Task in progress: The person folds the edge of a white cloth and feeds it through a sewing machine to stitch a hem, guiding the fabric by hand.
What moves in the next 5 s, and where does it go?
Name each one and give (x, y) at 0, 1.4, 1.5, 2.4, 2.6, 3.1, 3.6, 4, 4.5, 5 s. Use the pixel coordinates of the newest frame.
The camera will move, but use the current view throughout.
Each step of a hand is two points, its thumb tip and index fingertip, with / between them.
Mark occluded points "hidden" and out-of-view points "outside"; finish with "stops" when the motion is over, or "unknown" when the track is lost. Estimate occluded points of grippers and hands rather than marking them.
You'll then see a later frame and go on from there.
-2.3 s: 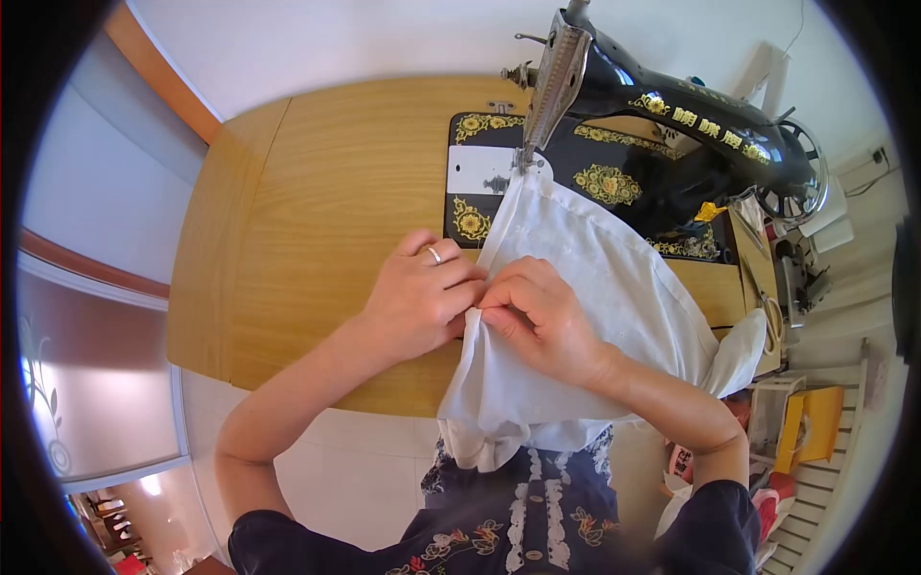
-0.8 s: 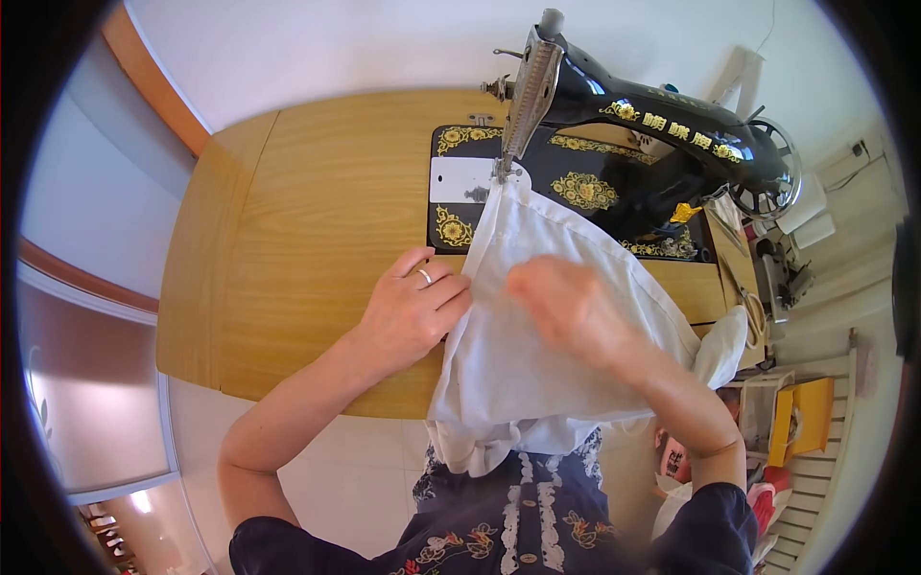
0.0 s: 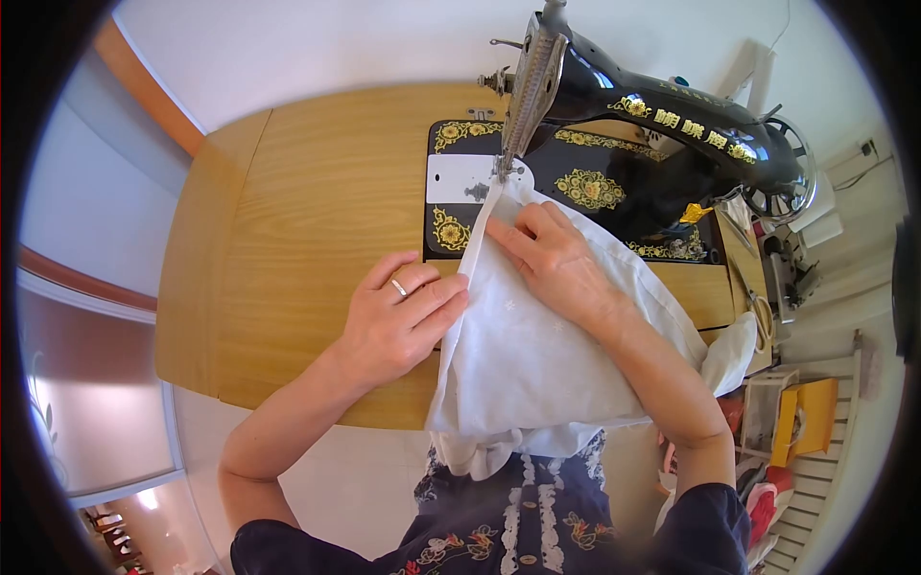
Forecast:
white cloth: (540, 338) (541, 341) (542, 340) (544, 338) (542, 338) (542, 342) (551, 349) (562, 338) (567, 332) (575, 327)
left hand: (450, 306)/(458, 297) (439, 308)/(452, 308) (439, 309)/(452, 308) (441, 317)/(457, 309) (445, 317)/(459, 308) (446, 321)/(464, 309) (446, 309)/(461, 311) (455, 314)/(473, 313) (468, 320)/(482, 311) (481, 323)/(491, 310)
right hand: (512, 253)/(497, 230) (513, 278)/(496, 258) (524, 263)/(504, 243) (527, 223)/(483, 204) (530, 209)/(483, 189) (527, 234)/(482, 217) (530, 249)/(514, 231) (548, 204)/(541, 197) (532, 218)/(509, 200) (535, 217)/(511, 196)

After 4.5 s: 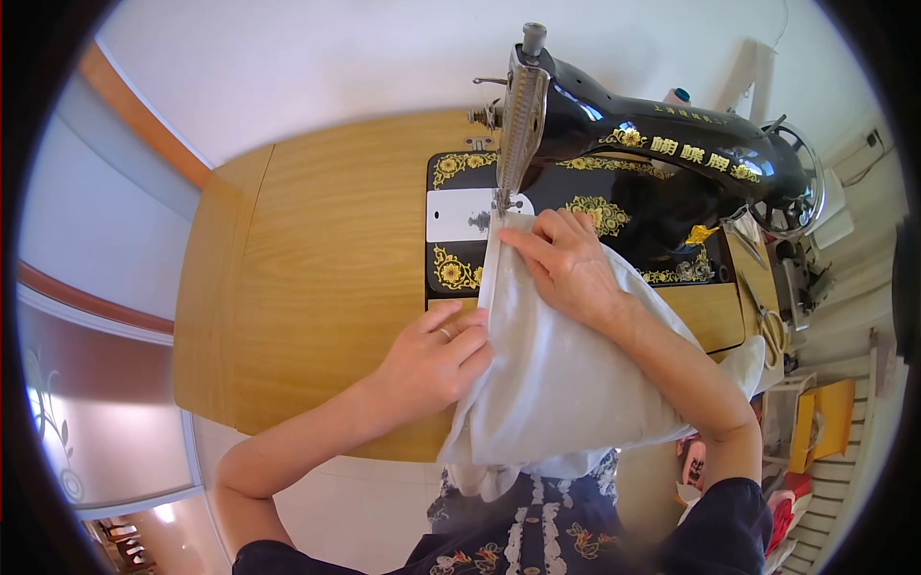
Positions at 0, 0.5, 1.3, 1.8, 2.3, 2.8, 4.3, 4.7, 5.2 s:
white cloth: (568, 367) (576, 362) (581, 346) (594, 341) (596, 333) (592, 326) (585, 316) (589, 317) (594, 321)
left hand: (470, 358)/(483, 350) (484, 360)/(493, 348) (493, 346)/(502, 335) (494, 341)/(503, 330) (495, 333)/(504, 320) (492, 319)/(503, 304) (491, 266)/(502, 250) stops
right hand: (533, 252)/(508, 237) (536, 250)/(509, 232) (586, 257)/(591, 231) (628, 233)/(636, 239) (628, 230)/(640, 229) (625, 217)/(637, 215) (604, 176)/(613, 179) (606, 204)/(607, 175) (833, 171)/(815, 176)

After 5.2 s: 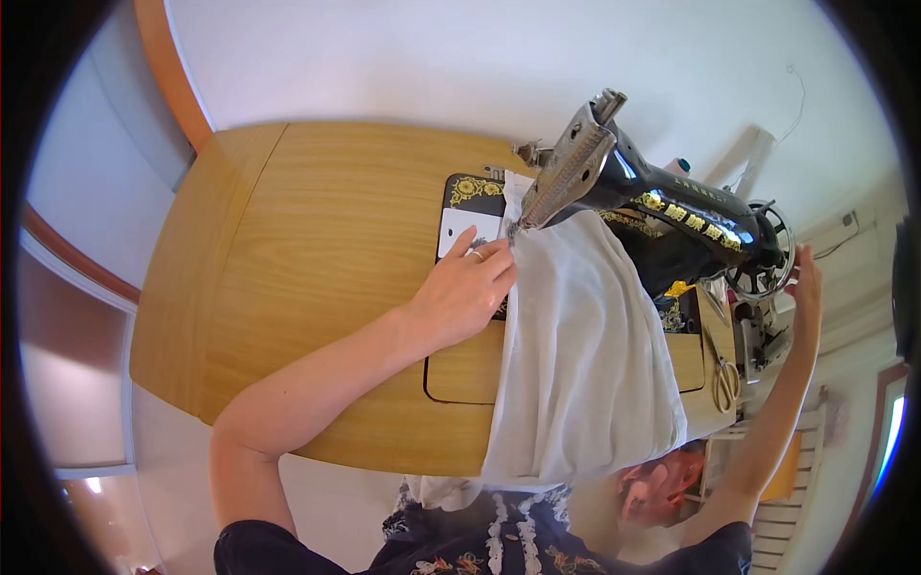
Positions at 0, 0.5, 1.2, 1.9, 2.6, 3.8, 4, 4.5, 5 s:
white cloth: (583, 352) (576, 340) (558, 342) (550, 310) stops
left hand: (495, 288)/(509, 272) (496, 291)/(508, 271) (496, 286)/(507, 267) (519, 192)/(518, 193) (515, 181)/(516, 191) (508, 208)/(514, 208) (507, 205)/(512, 204) (522, 194)/(522, 199) (521, 205)/(522, 203)
right hand: (804, 246)/(786, 250) (708, 331)/(706, 320) (505, 192)/(520, 184) (535, 169)/(536, 162) (536, 167)/(537, 163) (539, 161)/(539, 160) (540, 161)/(540, 161) (547, 163)/(547, 165) (552, 167)/(547, 171)

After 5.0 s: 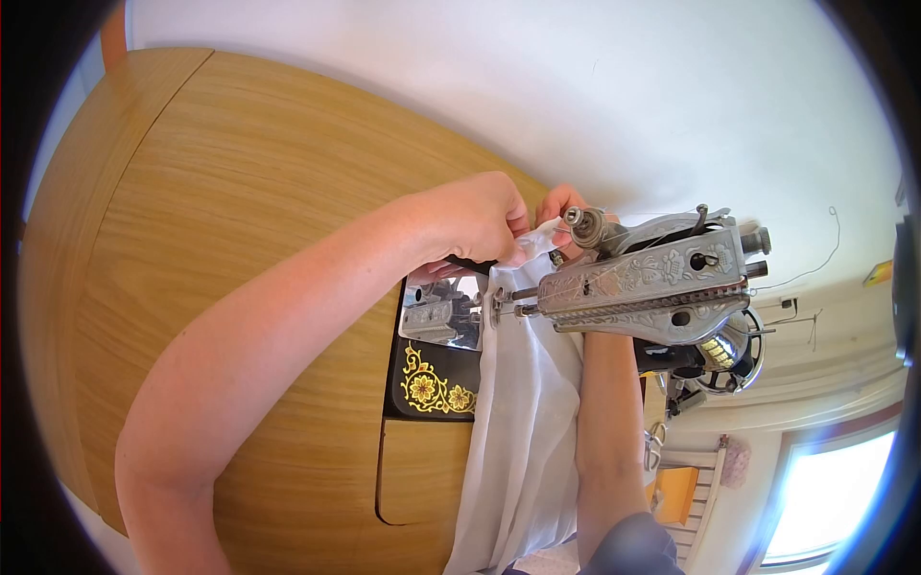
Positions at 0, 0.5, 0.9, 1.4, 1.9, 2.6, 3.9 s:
white cloth: (527, 410) (527, 410) (526, 410) (534, 417) (527, 430) (518, 442) (515, 433)
left hand: (517, 262)/(517, 257) (513, 262)/(511, 256) (513, 262)/(511, 257) (509, 254)/(509, 247) (502, 220)/(507, 207) (510, 254)/(504, 241) (555, 142)/(530, 180)
right hand: (579, 228)/(566, 227) (571, 223)/(558, 223) (582, 229)/(562, 223) (602, 231)/(562, 218) (515, 200)/(518, 207) (564, 207)/(539, 192) (549, 203)/(535, 197)

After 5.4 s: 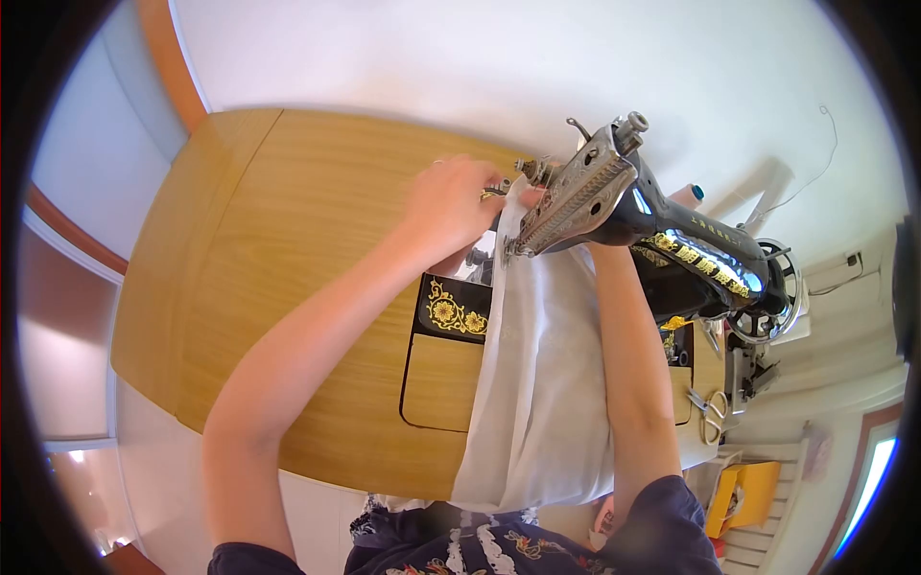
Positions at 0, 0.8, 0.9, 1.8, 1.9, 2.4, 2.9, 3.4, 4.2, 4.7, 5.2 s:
white cloth: (544, 374) (544, 366) (545, 366) (557, 374) (562, 374) (565, 381) (561, 380) (564, 379) (561, 376) (559, 375) (540, 378)
left hand: (493, 199)/(488, 183) (517, 222)/(509, 219) (516, 226)/(506, 222) (520, 214)/(506, 217) (519, 214)/(508, 217) (517, 214)/(510, 215) (512, 210)/(509, 211) (519, 213)/(512, 215) stops
right hand: (555, 158)/(546, 162) (552, 168)/(545, 167) (558, 168)/(547, 165) (623, 170)/(590, 166) (635, 202)/(608, 196) (804, 275)/(804, 279) (789, 321)/(776, 317) (766, 327)/(768, 314) (786, 332)/(789, 317) (686, 339)/(693, 323) (533, 186)/(531, 193)

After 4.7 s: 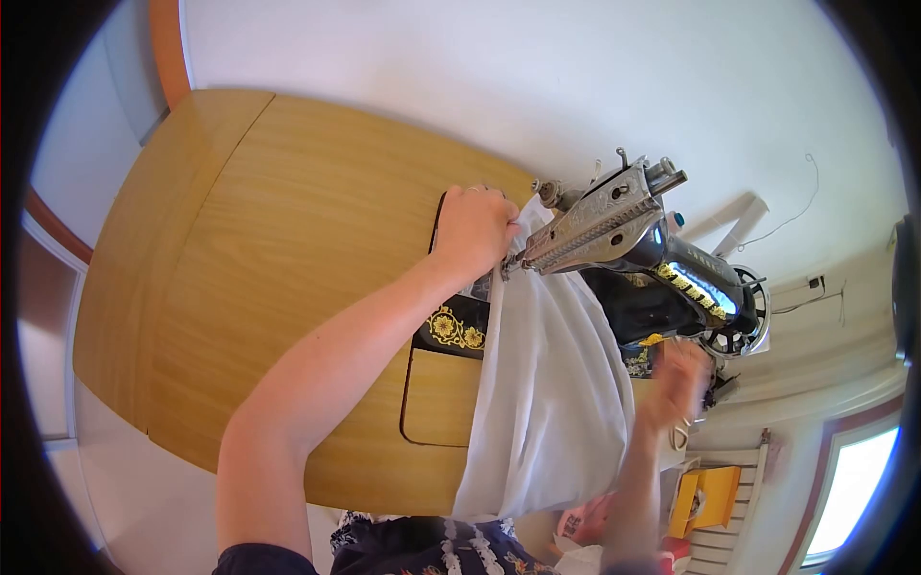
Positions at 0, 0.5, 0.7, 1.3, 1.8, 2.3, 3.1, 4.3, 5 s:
white cloth: (547, 388) (525, 390) (516, 389) (507, 393) (497, 394) (506, 392) (515, 386) (523, 386) (524, 383)
left hand: (515, 229)/(503, 230) (517, 228)/(507, 232) (512, 237)/(500, 236) (488, 249)/(471, 253) (485, 254)/(475, 267) (487, 274)/(471, 289) (473, 309)/(489, 292) (486, 316)/(500, 299) (490, 315)/(499, 293)
right hand: (668, 356)/(675, 342) (526, 202)/(519, 207) (509, 199)/(514, 210) (497, 198)/(507, 190) (479, 194)/(492, 187) (486, 189)/(504, 185) (491, 193)/(495, 195) (503, 208)/(502, 192) (508, 212)/(507, 195)

